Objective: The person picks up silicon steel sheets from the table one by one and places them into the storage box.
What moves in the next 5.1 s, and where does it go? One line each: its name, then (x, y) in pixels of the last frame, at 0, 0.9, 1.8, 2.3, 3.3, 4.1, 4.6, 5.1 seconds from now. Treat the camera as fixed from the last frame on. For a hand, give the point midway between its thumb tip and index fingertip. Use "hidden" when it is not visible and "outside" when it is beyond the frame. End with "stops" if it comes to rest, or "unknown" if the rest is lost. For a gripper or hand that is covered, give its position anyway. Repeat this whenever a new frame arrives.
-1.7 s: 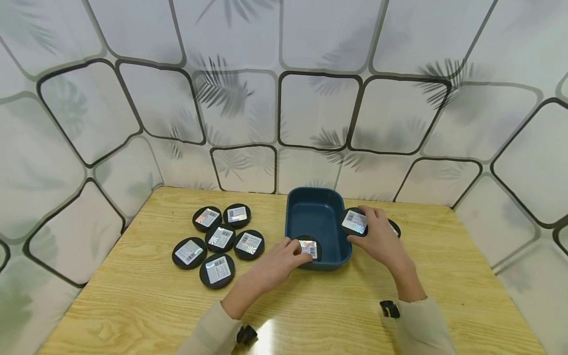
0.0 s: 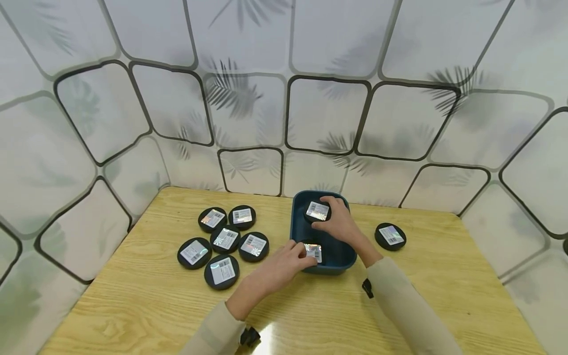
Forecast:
right hand: (316, 211) (307, 217) (308, 216) (308, 214) (312, 207) (339, 207) (363, 211) (388, 216)

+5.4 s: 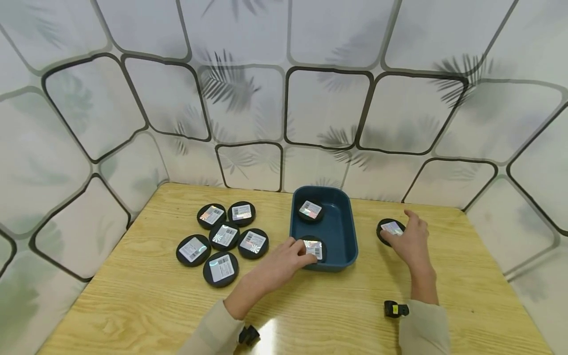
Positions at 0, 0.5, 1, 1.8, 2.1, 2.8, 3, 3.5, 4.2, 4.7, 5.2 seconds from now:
black round sheet with shiny label: (391, 232) (391, 232) (391, 232) (391, 232) (390, 233) (388, 235) (387, 236) (384, 228) (367, 222) (355, 223) (348, 226)
right hand: (395, 221) (396, 227) (396, 227) (391, 232) (391, 232) (387, 233) (386, 233) (382, 226) (365, 219) (353, 221) (348, 224)

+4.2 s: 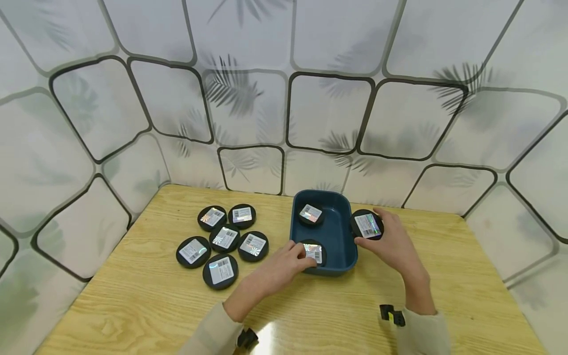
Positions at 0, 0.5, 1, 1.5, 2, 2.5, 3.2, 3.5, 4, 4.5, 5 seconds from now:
black round sheet with shiny label: (367, 226) (356, 227) (349, 229) (344, 230) (340, 229) (336, 229) (334, 230) (334, 229) (334, 231) stops
right hand: (365, 223) (353, 225) (348, 227) (343, 228) (339, 228) (334, 229) (332, 228) (332, 229) stops

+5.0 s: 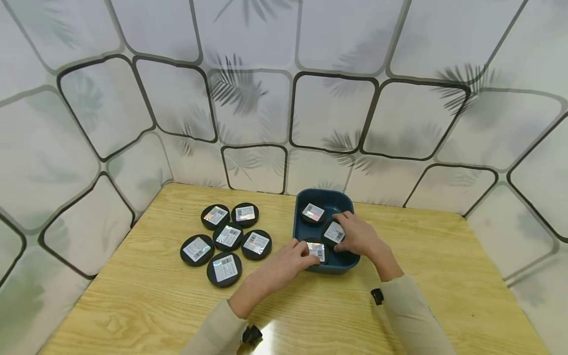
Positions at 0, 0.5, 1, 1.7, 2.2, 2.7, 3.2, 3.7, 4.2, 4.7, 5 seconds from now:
right hand: (333, 231) (333, 232) (335, 231) (334, 233) (332, 232) (337, 232) (352, 228) (360, 230) (363, 231) (362, 232) (360, 241)

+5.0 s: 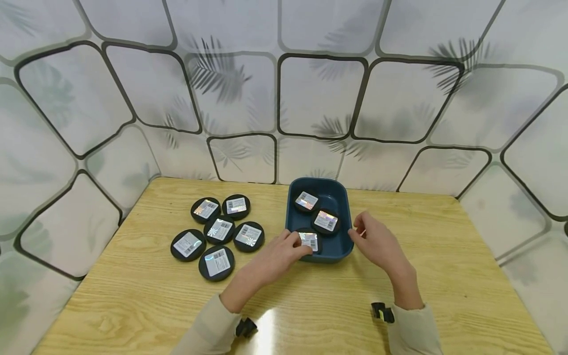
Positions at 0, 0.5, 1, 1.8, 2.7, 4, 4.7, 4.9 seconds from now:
right hand: (352, 230) (351, 240) (348, 245) (346, 249) (346, 249) (337, 262) stops

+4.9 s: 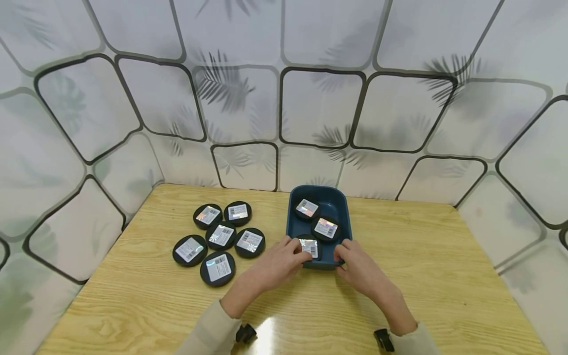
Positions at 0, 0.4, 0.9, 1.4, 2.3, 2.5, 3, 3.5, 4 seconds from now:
left hand: (306, 261) (306, 263) (300, 258) (274, 238) (203, 231) stops

